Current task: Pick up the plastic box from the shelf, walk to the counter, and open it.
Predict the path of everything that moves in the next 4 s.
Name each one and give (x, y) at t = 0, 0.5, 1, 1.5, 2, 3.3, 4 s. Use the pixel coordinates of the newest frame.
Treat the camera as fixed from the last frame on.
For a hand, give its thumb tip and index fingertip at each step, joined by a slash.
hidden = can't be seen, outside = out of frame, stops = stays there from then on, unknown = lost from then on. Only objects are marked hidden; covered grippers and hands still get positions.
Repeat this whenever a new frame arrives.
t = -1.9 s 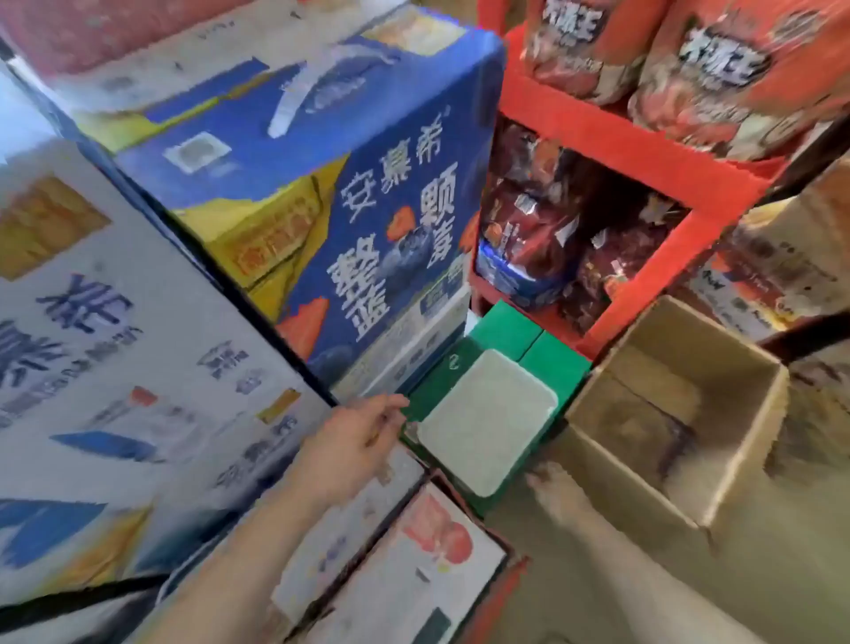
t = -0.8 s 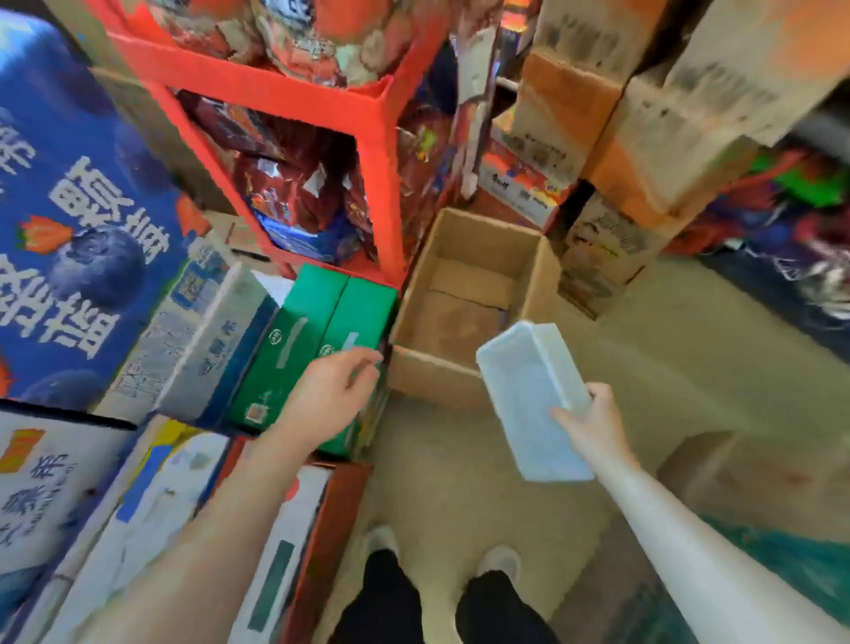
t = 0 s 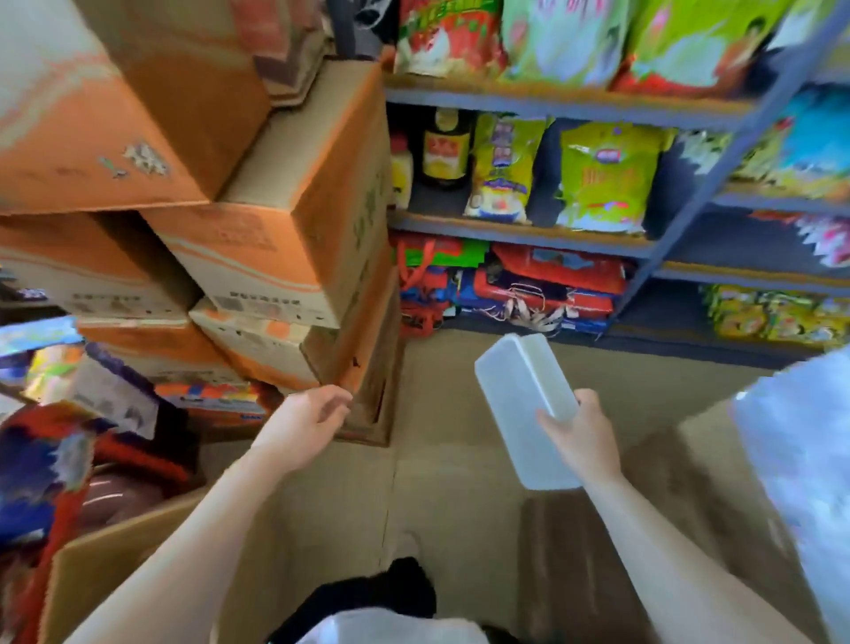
white plastic box: (530, 410) (642, 253) (838, 179) outside outside outside hidden
clear plastic lid: (518, 413) (625, 270) (816, 203) outside outside outside hidden
left hand: (345, 408)/(353, 400) (530, 188)/(534, 189) (675, 167)/(676, 172) outside outside outside unknown
right hand: (536, 409)/(564, 406) (630, 292)/(650, 302) (829, 225)/outside outside outside outside unknown

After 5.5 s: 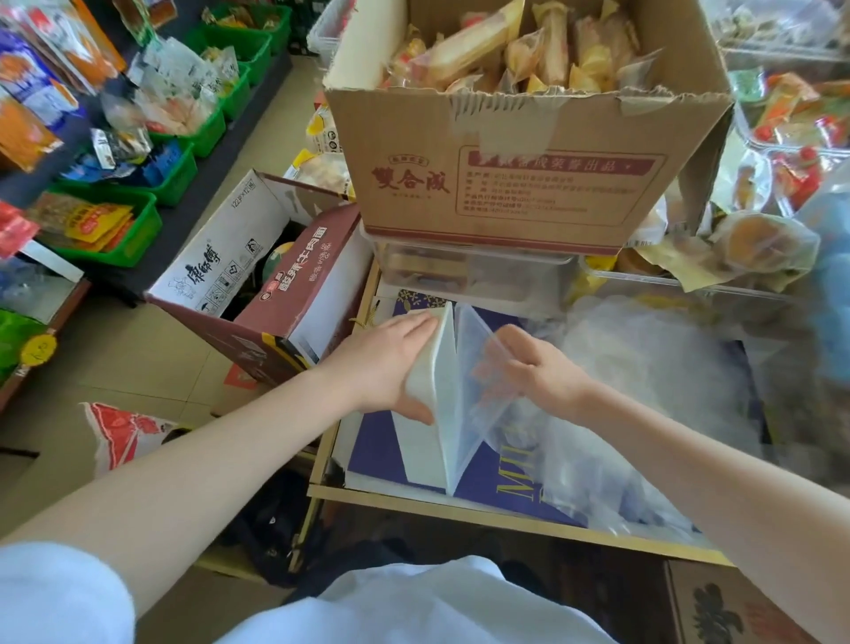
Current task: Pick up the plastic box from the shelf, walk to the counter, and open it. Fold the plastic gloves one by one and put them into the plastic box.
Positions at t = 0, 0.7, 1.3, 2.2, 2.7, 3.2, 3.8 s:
white plastic box: (428, 396) (413, 410) (411, 392) (418, 392) (412, 387) stops
clear plastic lid: (481, 392) (449, 404) (490, 323) (435, 311) stops
left hand: (436, 424)/(439, 309) (434, 358)/(423, 303) (359, 357)/(371, 334) (358, 355)/(366, 332) (471, 371)/(488, 356) (574, 405)/(582, 395) (611, 384)/(607, 390)
right hand: (487, 373)/(488, 364) (448, 354)/(457, 331) (549, 332)/(546, 323) (545, 388)/(529, 379) (599, 447)/(625, 417) (630, 440)/(629, 452) (714, 419)/(691, 411)

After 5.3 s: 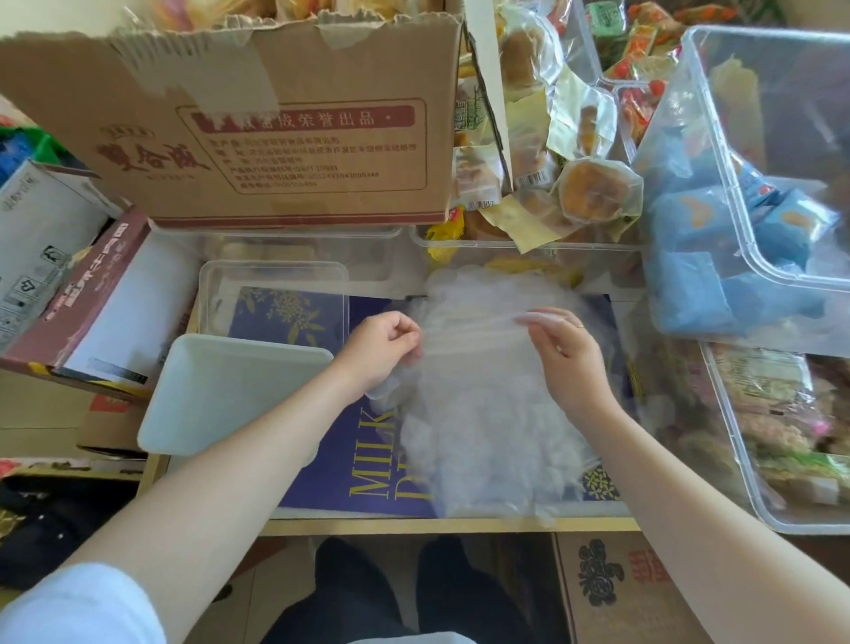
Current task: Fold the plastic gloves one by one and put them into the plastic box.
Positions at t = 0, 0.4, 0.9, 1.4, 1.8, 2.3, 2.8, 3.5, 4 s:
clear plastic glove: (471, 392) (413, 387) (367, 401) (300, 409) (334, 375) (382, 392) (360, 372) (332, 370) (376, 383)
clear plastic glove: hidden hidden hidden hidden (457, 414) (436, 383) (375, 365) (340, 368) (380, 384)
left hand: (417, 336)/(422, 338) (369, 320)/(372, 331) (321, 343)/(324, 351) (276, 344)/(277, 354) (323, 320)/(321, 334) (417, 332)/(406, 337) (354, 309)/(354, 330) (333, 324)/(376, 323) (255, 300)/(301, 341)
right hand: (535, 324)/(515, 319) (461, 366)/(449, 356) (435, 370)/(426, 362) (434, 428)/(451, 390) (480, 346)/(458, 364) (472, 328)/(451, 330) (433, 303)/(433, 311) (396, 285)/(400, 298) (440, 299)/(437, 304)

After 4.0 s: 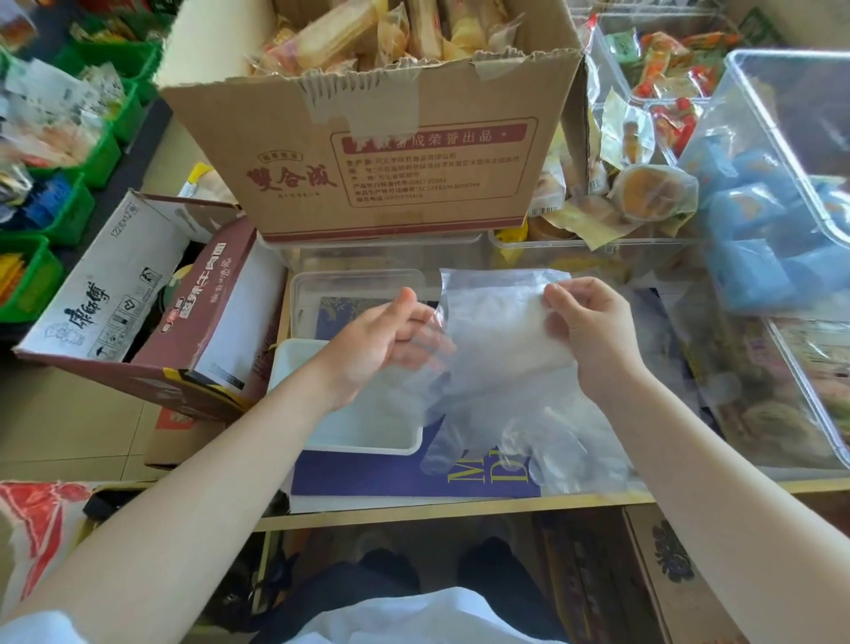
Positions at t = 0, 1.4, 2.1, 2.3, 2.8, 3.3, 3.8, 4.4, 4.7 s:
clear plastic glove: (494, 365) (455, 390) (480, 379) (519, 377) (527, 397) (495, 366) (471, 352) (456, 329) (513, 356)
clear plastic glove: (498, 365) (457, 390) (480, 379) hidden hidden hidden hidden hidden hidden
clear plastic glove: hidden hidden (586, 376) (588, 356) (576, 344) (547, 363) (498, 347) (525, 359) (520, 356)
left hand: (416, 288)/(441, 326) (411, 316)/(417, 339) (455, 313)/(459, 336) (547, 302)/(521, 328) (591, 369)/(553, 347) (497, 299)/(487, 313) (508, 295)/(483, 312) (437, 270)/(455, 287) (480, 238)/(506, 301)
right hand: (550, 287)/(550, 290) (545, 395)/(554, 377) (602, 328)/(589, 334) (607, 304)/(598, 306) (606, 285)/(594, 306) (606, 304)/(602, 318) (513, 315)/(519, 298) (557, 295)/(573, 297) (561, 290)/(562, 298)

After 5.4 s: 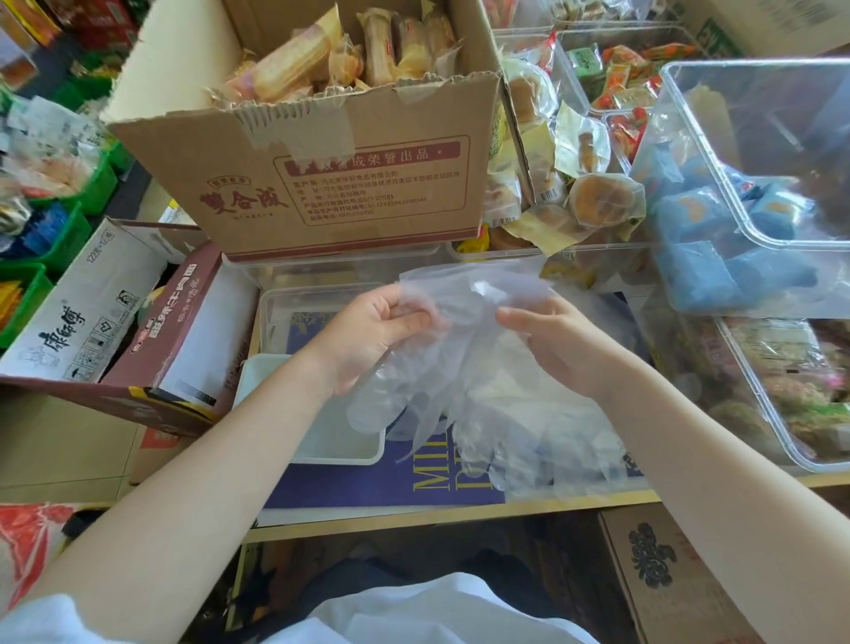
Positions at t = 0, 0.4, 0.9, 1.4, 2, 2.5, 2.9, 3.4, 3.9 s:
clear plastic glove: (445, 352) (464, 336) (470, 345) (474, 368) (491, 370) (533, 336) (533, 338) (524, 347) (499, 339)
left hand: (437, 318)/(439, 315) (420, 280)/(425, 308) (408, 325)/(414, 323) (435, 329)/(429, 342) (417, 315)/(428, 318) (367, 298)/(459, 318) (467, 347)/(469, 339) (448, 303)/(458, 313) (454, 324)/(448, 306)
right hand: (485, 320)/(485, 282) (501, 282)/(509, 294) (498, 318)/(494, 318) (503, 338)/(493, 347) (527, 398)/(533, 400) (542, 338)/(544, 340) (542, 333)/(547, 337) (573, 339)/(536, 335) (532, 338)/(526, 334)

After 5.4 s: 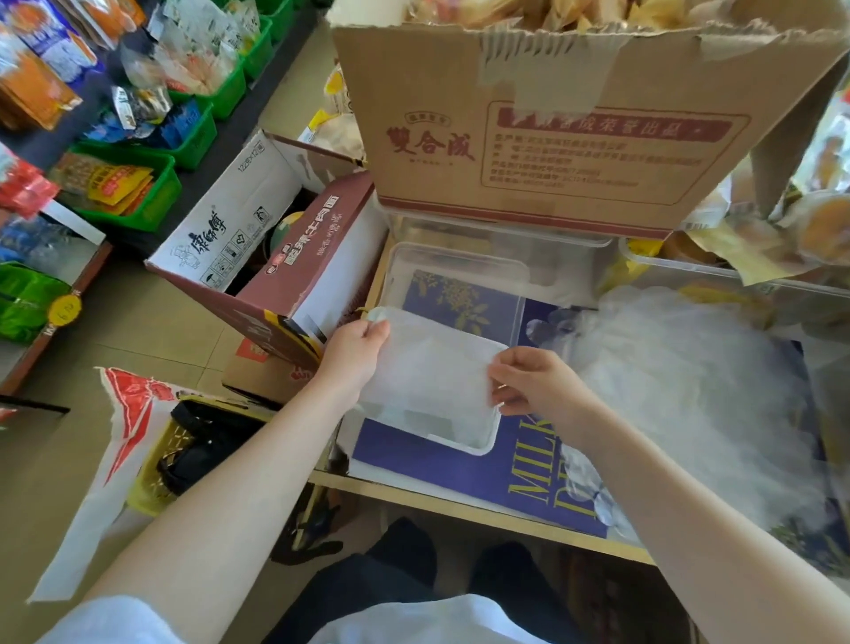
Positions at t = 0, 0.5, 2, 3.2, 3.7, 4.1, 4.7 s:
clear plastic glove: hidden hidden (652, 453) (795, 482) (735, 426) (752, 440) (701, 438)
left hand: (385, 317)/(387, 345) (397, 357)/(391, 327) (561, 389)/(562, 370) (772, 429)/(695, 437) (712, 362)/(716, 374) (720, 362)/(687, 347) (655, 344)/(644, 311)
right hand: (487, 367)/(489, 373) (486, 380)/(495, 369) (660, 435)/(655, 411) (847, 425)/(820, 407) outside/(817, 342) (789, 348)/(812, 388) (791, 361)/(763, 345)

